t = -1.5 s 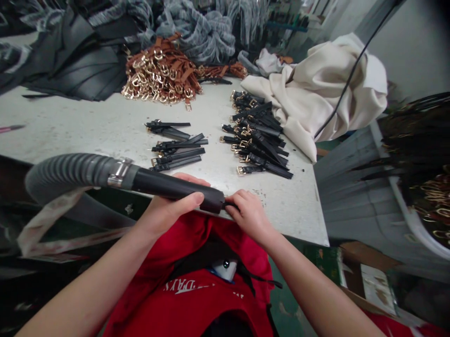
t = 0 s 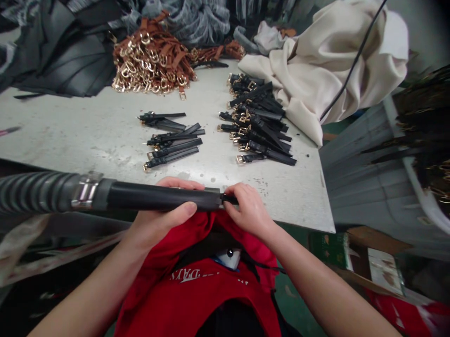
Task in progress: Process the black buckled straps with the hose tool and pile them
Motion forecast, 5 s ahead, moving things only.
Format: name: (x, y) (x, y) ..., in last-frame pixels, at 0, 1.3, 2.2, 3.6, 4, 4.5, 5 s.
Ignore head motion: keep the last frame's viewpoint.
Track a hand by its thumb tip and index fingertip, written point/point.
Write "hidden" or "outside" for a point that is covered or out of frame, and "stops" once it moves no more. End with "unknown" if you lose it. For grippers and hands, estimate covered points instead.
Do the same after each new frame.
black nozzle tool with gray hose: (158, 198) (141, 200) (162, 191) hidden (83, 215) (77, 220) (84, 207)
black strap with gold buckle: (229, 198) (224, 200) (226, 197) (251, 172) (262, 155) (257, 158) (257, 158)
black strap with gold buckle: (170, 159) (170, 159) (170, 159) (170, 159) (170, 159) (169, 162) (212, 185)
left hand: (198, 204)/(194, 192) (194, 198)/(186, 189) (188, 192)/(187, 186) unknown
right hand: (229, 201)/(225, 197) (228, 199)/(224, 201) (227, 203)/(218, 200) (255, 180)/(253, 183) (271, 143)/(272, 143) (182, 165)/(176, 160) (218, 187)/(215, 183)

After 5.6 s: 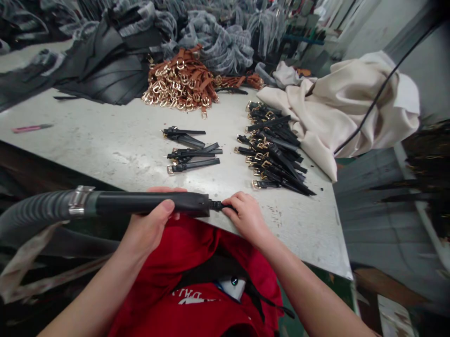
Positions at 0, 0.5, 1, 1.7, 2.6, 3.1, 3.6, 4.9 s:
black nozzle tool with gray hose: (149, 203) (142, 205) (177, 189) (196, 191) (165, 194) (169, 188) (192, 179) (202, 183)
black strap with gold buckle: (221, 205) (222, 205) (227, 208) (237, 205) (225, 205) (231, 207) (237, 207) (246, 212)
left hand: (182, 200)/(177, 194) (180, 203)/(174, 195) (207, 200)/(200, 189) (217, 201)/(212, 191) (193, 196)/(190, 188) (197, 193)/(196, 184) (215, 185)/(213, 179) (233, 187)/(225, 184)
right hand: (224, 208)/(222, 206) (227, 208)/(223, 205) (232, 207)/(226, 199) (238, 205)/(230, 192) (220, 207)/(218, 201) (233, 211)/(230, 207) (236, 212)/(231, 198) (253, 214)/(247, 207)

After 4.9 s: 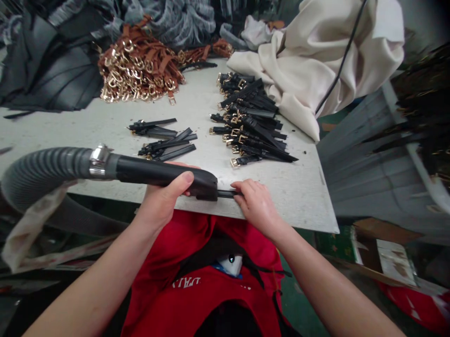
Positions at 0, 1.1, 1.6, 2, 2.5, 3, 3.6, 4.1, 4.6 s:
black nozzle tool with gray hose: (163, 175) (94, 209) (120, 190) (149, 182) (138, 187) (139, 189) (133, 179) (130, 190) (162, 175)
black strap with gold buckle: (229, 194) (213, 193) (212, 194) (216, 192) (214, 192) (215, 193) (213, 192) (215, 193) (220, 193)
left hand: (197, 172)/(192, 171) (120, 200)/(128, 194) (152, 184)/(149, 180) (175, 182)/(173, 177) (172, 181)/(171, 178) (166, 184)/(165, 179) (170, 172)/(167, 171) (156, 185)/(154, 180) (184, 179)/(182, 174)
right hand: (237, 195)/(231, 189) (221, 197)/(219, 187) (213, 198)/(210, 193) (222, 192)/(214, 188) (223, 192)/(214, 186) (224, 192)/(215, 186) (225, 192)/(216, 185) (226, 192)/(216, 189) (226, 192)/(216, 189)

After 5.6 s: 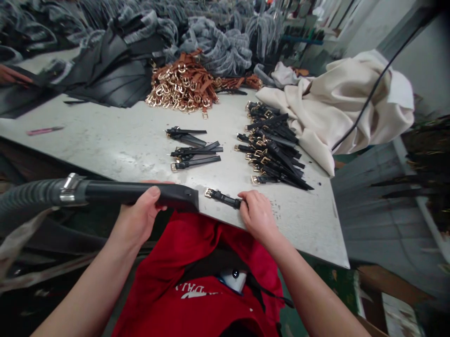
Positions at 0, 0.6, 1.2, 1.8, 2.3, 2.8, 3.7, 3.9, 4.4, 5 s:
black nozzle tool with gray hose: (139, 194) (171, 176) (131, 197) (179, 188) (190, 183) (196, 186) (172, 186) (168, 189) (155, 193) (154, 194)
black strap with gold buckle: (229, 200) (228, 199) (225, 203) (232, 208) (234, 207) (237, 204) (231, 206) stops
left hand: (158, 186)/(158, 185) (191, 171)/(190, 171) (154, 190)/(155, 188) (203, 192)/(200, 186) (218, 189)/(213, 184) (214, 189)/(210, 184) (185, 187)/(182, 183) (185, 187)/(183, 184) (176, 191)/(175, 187) (168, 188)/(171, 186)
right hand: (244, 201)/(237, 198) (226, 201)/(223, 196) (224, 205)/(223, 201) (235, 205)/(232, 208) (237, 204)/(234, 203) (237, 205)/(234, 203) (238, 205)/(235, 204) (238, 205)/(234, 204) (236, 205)/(239, 208) (237, 208)/(240, 204)

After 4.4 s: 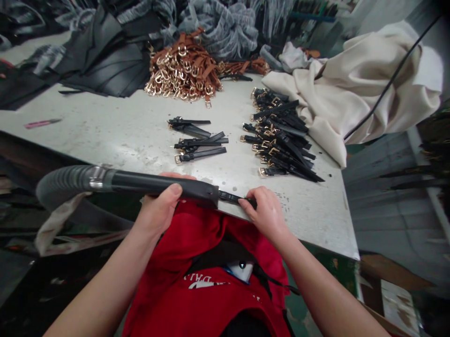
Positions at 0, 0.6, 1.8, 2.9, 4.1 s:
black nozzle tool with gray hose: (162, 186) (160, 187) (147, 210) (143, 217) (159, 202)
left hand: (183, 184)/(182, 180) (175, 180)/(177, 178) (163, 207)/(167, 199) (158, 214)/(162, 205) (177, 200)/(182, 192)
right hand: (243, 197)/(246, 200) (244, 200)/(247, 196) (250, 208)/(251, 204) (246, 201)/(246, 198) (253, 220)/(239, 199)

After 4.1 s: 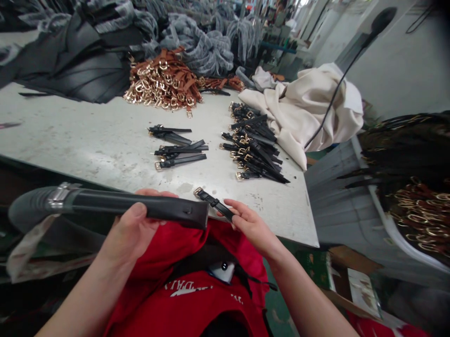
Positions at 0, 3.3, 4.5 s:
black nozzle tool with gray hose: (139, 206) hidden (169, 185)
black strap with gold buckle: (219, 206) (238, 199) (237, 200)
right hand: (232, 222)/(220, 203) (237, 203)/(235, 197) (236, 200)/(233, 198)

